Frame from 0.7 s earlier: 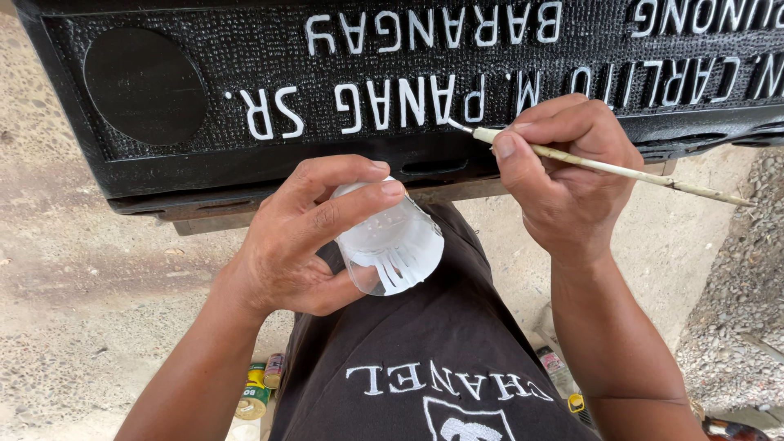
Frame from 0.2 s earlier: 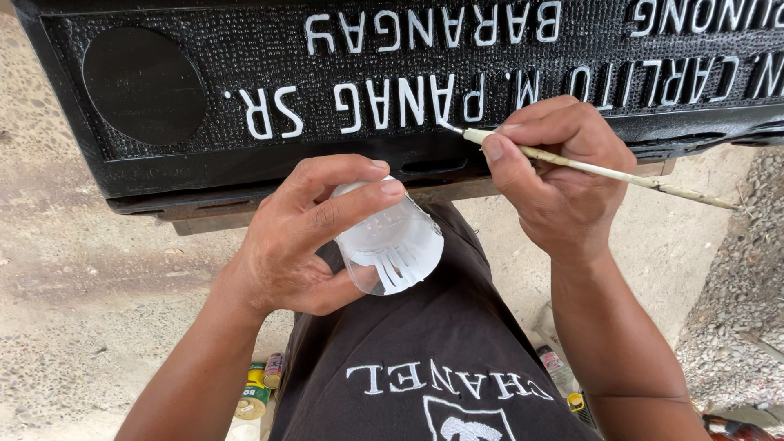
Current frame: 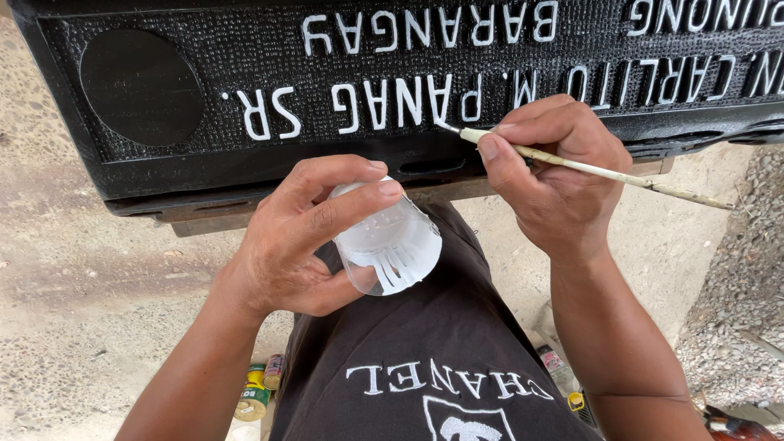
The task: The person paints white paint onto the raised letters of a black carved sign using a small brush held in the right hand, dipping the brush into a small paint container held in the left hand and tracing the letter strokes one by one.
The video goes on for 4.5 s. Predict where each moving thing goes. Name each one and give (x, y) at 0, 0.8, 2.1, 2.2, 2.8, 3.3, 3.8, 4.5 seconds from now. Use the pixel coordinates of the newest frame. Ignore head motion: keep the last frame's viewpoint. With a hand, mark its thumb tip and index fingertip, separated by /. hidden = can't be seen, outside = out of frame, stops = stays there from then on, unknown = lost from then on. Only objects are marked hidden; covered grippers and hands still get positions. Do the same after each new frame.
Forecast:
thin paintbrush: (586, 168) (592, 168) (581, 167) (591, 167) (744, 251) (709, 259) (695, 270) (625, 163)
clear plastic cup of white paint: (387, 239) (386, 238) (384, 238) (383, 237) (489, 211) (479, 227) (436, 233) (399, 239)
left hand: (376, 262)/(391, 195) (376, 261)/(390, 193) (372, 261)/(386, 195) (372, 260)/(386, 191) (494, 234)/(504, 174) (482, 247)/(499, 193) (431, 261)/(446, 189) (385, 263)/(404, 190)
right hand: (493, 137)/(513, 144) (500, 131)/(522, 140) (500, 133)/(520, 143) (505, 136)/(525, 145) (576, 230)/(605, 214) (546, 237)/(564, 226) (612, 247)/(607, 249) (544, 106)/(561, 117)

